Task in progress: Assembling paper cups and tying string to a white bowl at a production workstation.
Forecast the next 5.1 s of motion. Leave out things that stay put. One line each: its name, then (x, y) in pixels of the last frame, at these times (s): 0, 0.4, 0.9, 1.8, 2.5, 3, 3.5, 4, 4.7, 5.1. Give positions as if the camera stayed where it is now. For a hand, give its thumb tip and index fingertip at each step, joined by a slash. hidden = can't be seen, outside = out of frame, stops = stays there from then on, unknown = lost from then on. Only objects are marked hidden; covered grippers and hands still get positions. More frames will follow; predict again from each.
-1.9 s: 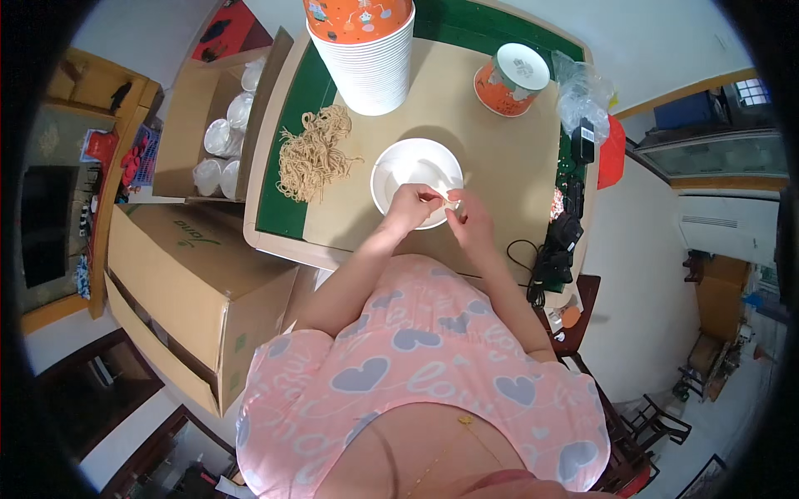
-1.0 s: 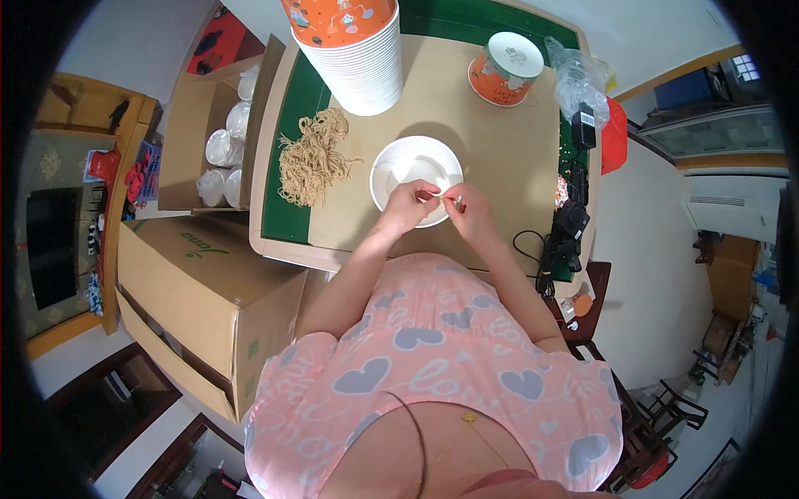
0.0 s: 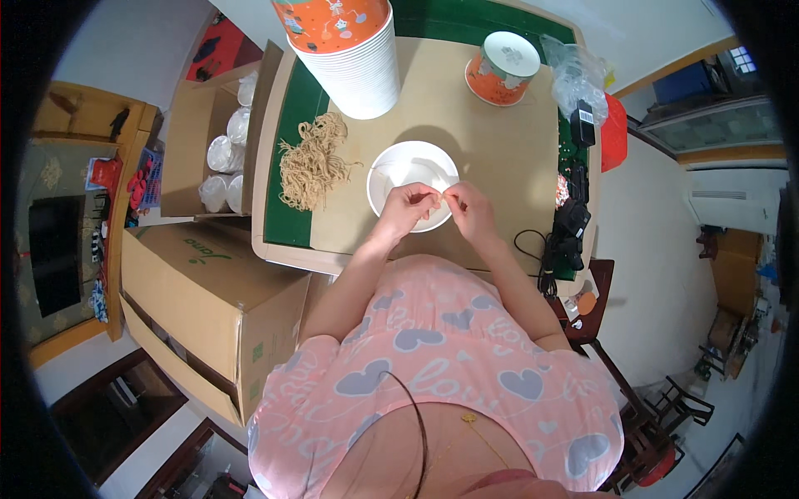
orange Halloween paper bucket: (412, 181) (413, 182) (411, 183) (436, 189) (451, 201) (517, 14) (511, 57) (504, 64) stops
orange Halloween paper bucket: (331, 20) (331, 20) (331, 20) (331, 20) (331, 20) (331, 20) (331, 20) (331, 20) outside outside
piece of tan twine: (442, 196) (442, 199) (453, 210) (434, 152) hidden hidden hidden hidden hidden hidden
left hand: (437, 201)/(440, 199) (438, 203)/(436, 202) (449, 216)/(448, 219) (399, 158)/(399, 160) (418, 169)/(419, 184) (502, 50)/(500, 22) (506, 79)/(517, 57) (504, 97)/(515, 74) (324, 11)/outside outside
right hand: (447, 199)/(450, 197) (447, 206)/(449, 199) (459, 210)/(465, 208) (471, 157)/(470, 158) (482, 168)/(480, 177) (559, 29)/(551, 18) (549, 74)/(543, 58) (535, 77)/(522, 64) (410, 9)/outside outside

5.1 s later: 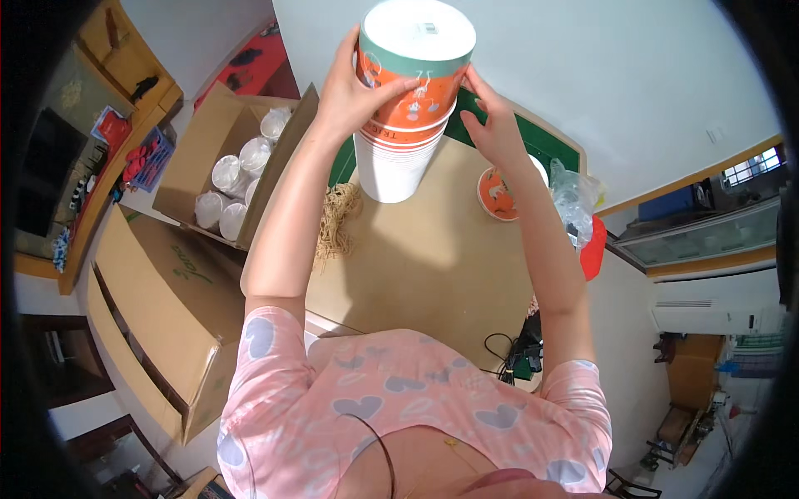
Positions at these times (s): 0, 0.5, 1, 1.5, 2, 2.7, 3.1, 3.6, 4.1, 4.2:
orange Halloween paper bucket: (413, 62) (570, 67) (443, 278) (445, 275) (445, 275) (445, 275) (445, 275) (440, 261) (444, 273) (425, 269)
piece of tan twine: hidden hidden hidden hidden (317, 190) (415, 337) (439, 338) (446, 285) (461, 278) (451, 278)
left hand: (414, 80)/(362, 26) outside (325, 234)/(323, 236) (321, 205)/(317, 204) (306, 188)/(310, 190) (407, 341)/(404, 337) (396, 351)/(394, 349) (421, 281)/(426, 276) (429, 284)/(443, 272) (443, 285)/(449, 273)
right hand: (462, 113)/(465, 67) (567, 82)/(594, 46) (477, 286)/(478, 283) (494, 282)/(499, 270) (485, 295)/(480, 286) (438, 317)/(430, 318) (490, 306)/(486, 308) (473, 297)/(471, 297) (476, 278)/(475, 278) (461, 281)/(458, 281)

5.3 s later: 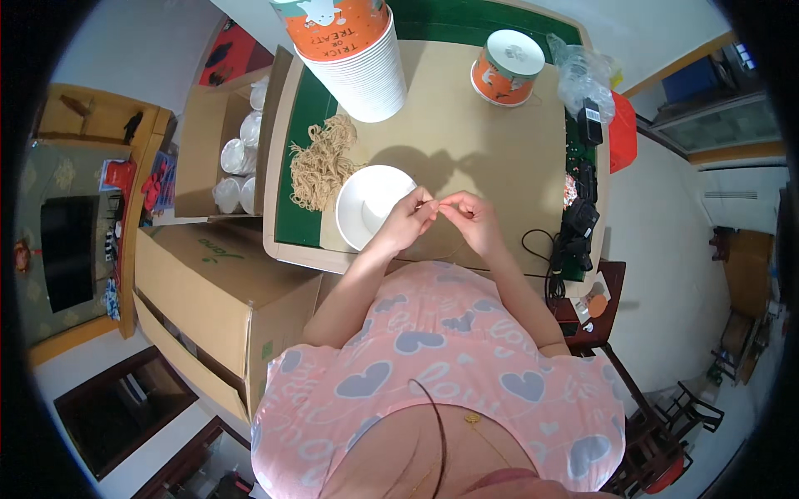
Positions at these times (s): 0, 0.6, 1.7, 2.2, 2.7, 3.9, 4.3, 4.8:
orange Halloween paper bucket: (376, 207) (378, 208) (402, 187) (404, 181) (405, 180) (408, 179) (412, 176) (414, 167)
piece of tan twine: (437, 205) (450, 203) (427, 189) (428, 188) (432, 183) (436, 183) (442, 186) (453, 186)
left hand: (435, 204)/(432, 212) (406, 243)/(408, 224) (414, 200)/(414, 192) (421, 194)/(423, 186) (424, 193)/(430, 182) (431, 189)/(435, 179) (434, 186)/(440, 180) (446, 188)/(450, 185)
right hand: (444, 209)/(445, 207) (451, 203)/(454, 202) (432, 194)/(435, 190) (436, 191)/(439, 186) (443, 187)/(444, 182) (443, 186)/(446, 184) (447, 190)/(452, 187) (456, 191)/(458, 189)

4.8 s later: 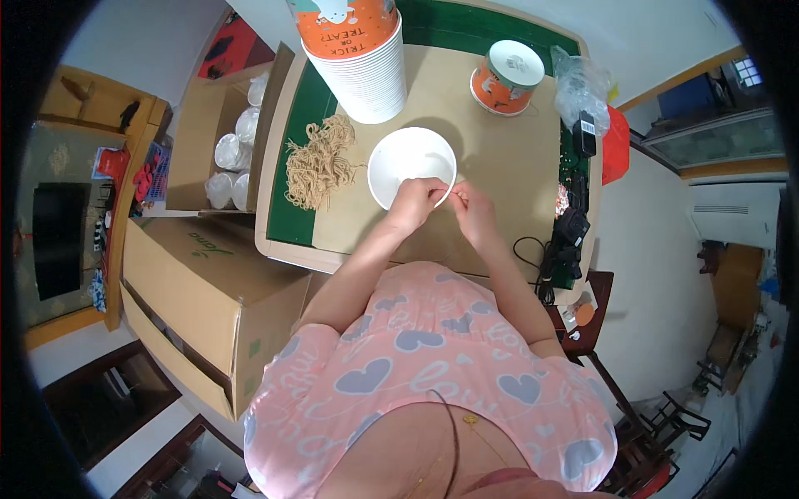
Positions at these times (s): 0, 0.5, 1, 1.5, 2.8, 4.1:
orange Halloween paper bucket: (412, 170) (391, 178) stops
left hand: (442, 193)/(446, 190) (434, 184)/(437, 185) (438, 188)/(434, 175) (441, 191)/(445, 183) stops
right hand: (451, 196)/(454, 194) (456, 197)/(458, 185) (444, 192)/(445, 168) (450, 187)/(451, 185) (457, 184)/(461, 184) (448, 189)/(449, 189)

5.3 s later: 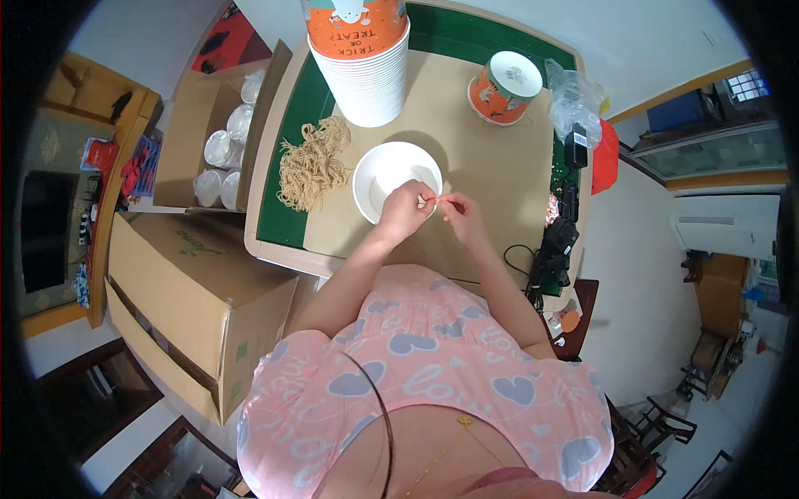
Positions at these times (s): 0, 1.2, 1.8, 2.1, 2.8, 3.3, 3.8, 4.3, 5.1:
piece of tan twine: (438, 200) (425, 198) (427, 197) (422, 199) (427, 197) (420, 198) (418, 196) (428, 189) (433, 201)
left hand: (432, 201)/(430, 198) (419, 197)/(419, 197) (419, 199)/(418, 199) (415, 197)/(415, 193) (420, 200)/(420, 195) (416, 197)/(416, 198) (409, 191)/(406, 193) (425, 188)/(420, 186) (431, 203)/(427, 211)

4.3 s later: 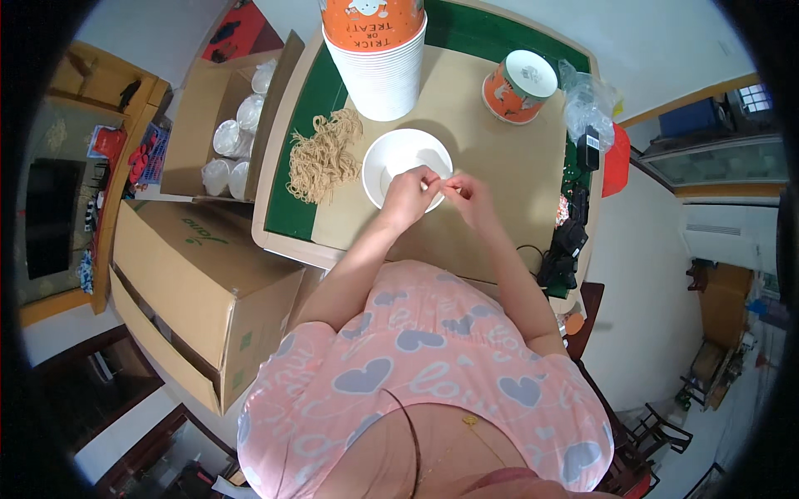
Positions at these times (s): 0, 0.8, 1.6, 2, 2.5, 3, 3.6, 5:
orange Halloween paper bucket: (407, 171) (407, 171) (434, 169) (450, 159) (452, 152) (452, 152) (452, 152) (453, 159)
piece of tan twine: (441, 185) (445, 198) (442, 177) (460, 156) (443, 130) (425, 202) (447, 190) (437, 155)
left hand: (437, 184)/(432, 182) (443, 199)/(439, 207) (380, 179)/(390, 169) (449, 201)/(447, 198) (424, 155)/(440, 160) (418, 197)/(427, 201) (452, 222)/(454, 215) (437, 189)/(446, 172)
right hand: (443, 191)/(445, 189) (449, 204)/(451, 199) (481, 181)/(481, 180) (470, 124)/(468, 120) (436, 207)/(430, 201) (498, 195)/(498, 188) (461, 223)/(464, 214) (454, 190)/(460, 190)

